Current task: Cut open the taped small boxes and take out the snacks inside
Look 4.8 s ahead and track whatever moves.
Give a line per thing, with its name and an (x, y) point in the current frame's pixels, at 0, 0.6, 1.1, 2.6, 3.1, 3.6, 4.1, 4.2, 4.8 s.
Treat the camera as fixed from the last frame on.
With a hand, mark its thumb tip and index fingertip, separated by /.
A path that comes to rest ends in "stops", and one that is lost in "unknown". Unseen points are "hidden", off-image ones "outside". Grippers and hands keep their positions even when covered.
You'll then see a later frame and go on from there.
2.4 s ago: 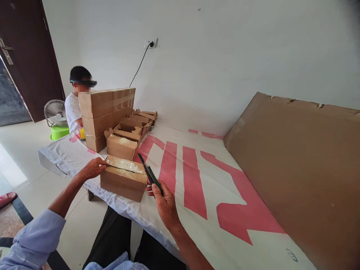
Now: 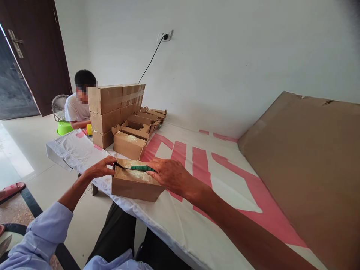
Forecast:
small cardboard box: (137, 181) (137, 177) (138, 174) (148, 174) (160, 182) (167, 176) (156, 177) stops
green utility knife: (139, 168) (184, 165) (221, 206) hidden (228, 211) stops
red snack packet: hidden hidden (138, 172) (140, 162) (146, 143) (140, 142) (145, 149) (147, 153) (152, 148)
left hand: (116, 175)/(123, 168) (115, 174)/(121, 160) (121, 175)/(124, 159) (123, 177)/(125, 155) (143, 161)/(144, 150) (140, 151)/(140, 147) (142, 157)/(144, 152) (145, 156)/(146, 152) (147, 160)/(146, 156)
right hand: (145, 171)/(145, 171) (189, 169)/(187, 172) (223, 211)/(223, 206) (162, 153)/(153, 154) (160, 150)/(157, 154) (144, 172)/(147, 183) (161, 149)/(152, 152) (156, 151)/(152, 155) (163, 145)/(157, 148)

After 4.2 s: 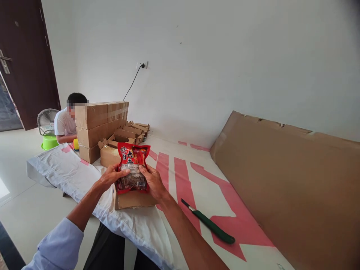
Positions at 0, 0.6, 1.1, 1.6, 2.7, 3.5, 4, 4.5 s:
small cardboard box: (136, 197) (136, 197) (136, 197) (136, 197) (136, 197) (139, 187) (138, 200) (133, 208)
red snack packet: (133, 167) (138, 163) (136, 160) (137, 158) (138, 154) (156, 154) hidden hidden
left hand: (130, 171)/(132, 167) (132, 175)/(132, 170) (130, 168)/(130, 171) (129, 160)/(128, 163) (130, 157)/(128, 159) (141, 176)/(142, 174) (114, 199)/(120, 202) (116, 168)/(111, 167)
right hand: (140, 165)/(138, 169) (146, 160)/(142, 162) (145, 158)/(140, 161) (144, 161)/(141, 162) (144, 156)/(143, 158) (166, 159)/(162, 159) unknown

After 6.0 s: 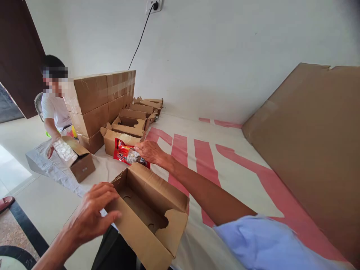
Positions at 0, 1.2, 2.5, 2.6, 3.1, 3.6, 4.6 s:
small cardboard box: (147, 211) (141, 199) (140, 196) (141, 196) (142, 195) stops
small blue and white sticker: hidden (176, 236) (184, 240) (185, 239) (186, 236) stops
left hand: (122, 210)/(123, 201) (136, 238)/(145, 215) (164, 251)/(163, 243) (166, 251)/(164, 243) (166, 247)/(165, 241) (165, 247)/(164, 240) (161, 246)/(164, 240)
right hand: (136, 147)/(138, 153) (193, 214)/(166, 206) (184, 245)/(187, 240) (186, 244)/(186, 240) (189, 244)/(186, 240) (191, 244)/(183, 239) (192, 244)/(185, 244)

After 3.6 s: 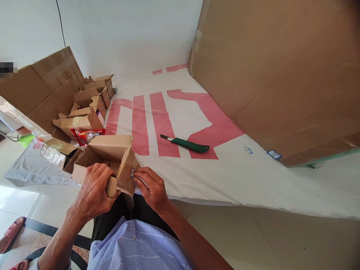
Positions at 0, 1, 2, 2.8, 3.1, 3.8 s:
right hand: (136, 177)/(130, 177) (137, 177)/(132, 179) (133, 175)/(131, 177) (132, 175)/(127, 176) (131, 174)/(128, 175) (129, 175)/(127, 168)

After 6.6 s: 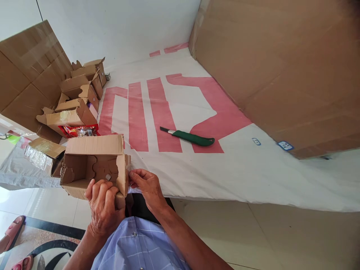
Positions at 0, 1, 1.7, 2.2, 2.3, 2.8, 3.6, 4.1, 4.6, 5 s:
small cardboard box: (94, 166) (95, 166) (94, 166) (96, 168) (93, 169) (95, 172) (112, 180) (105, 181) (113, 179) (117, 174)
small blue and white sticker: (129, 173) (130, 173) (129, 171) (122, 175) (116, 174) hidden hidden hidden hidden hidden
small blue and white sticker: hidden hidden hidden hidden hidden hidden (94, 173) (79, 178) (95, 170) (97, 166)
left hand: (116, 191)/(120, 192) (116, 192)/(120, 192) (116, 192)/(120, 192) (123, 196)/(122, 189) (125, 200)/(123, 188) (78, 179)/(70, 172) (107, 226)/(99, 215) (92, 219)/(77, 210) (102, 235)/(97, 222) (89, 189)/(82, 177)
right hand: (127, 171)/(129, 177) (130, 172)/(131, 177) (128, 172)/(130, 177) (127, 174)/(129, 182) (121, 172)/(122, 181) (114, 169)/(115, 176) (137, 171)/(146, 174) (134, 167)/(134, 174) (146, 166)/(148, 173) (149, 167)/(151, 175)

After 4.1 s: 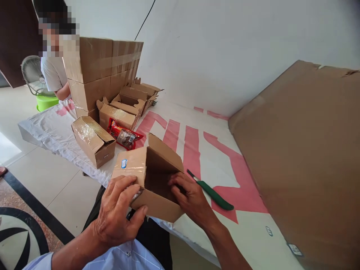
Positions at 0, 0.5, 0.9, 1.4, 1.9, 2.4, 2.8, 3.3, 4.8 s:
small cardboard box: (151, 180) (159, 183) (162, 180) (161, 188) (156, 189) (155, 189) (153, 189) (156, 184) hidden
small blue and white sticker: (124, 163) (143, 166) (145, 163) (137, 167) (135, 170) (133, 169) (127, 161) hidden hidden
left hand: (141, 205)/(142, 189) (162, 223)/(164, 210) (145, 179)/(144, 165) (140, 177)/(140, 162) (138, 174)/(135, 170) (130, 170)/(133, 177) (125, 161)/(123, 168) (148, 176)/(139, 185) (121, 151)/(127, 146)
right hand: (174, 184)/(171, 189) (183, 190)/(182, 196) (185, 191)/(184, 199) (185, 192)/(184, 201) (184, 193)/(183, 203) (184, 193)/(183, 202) (182, 191)/(182, 201) (176, 187)/(174, 195) unknown

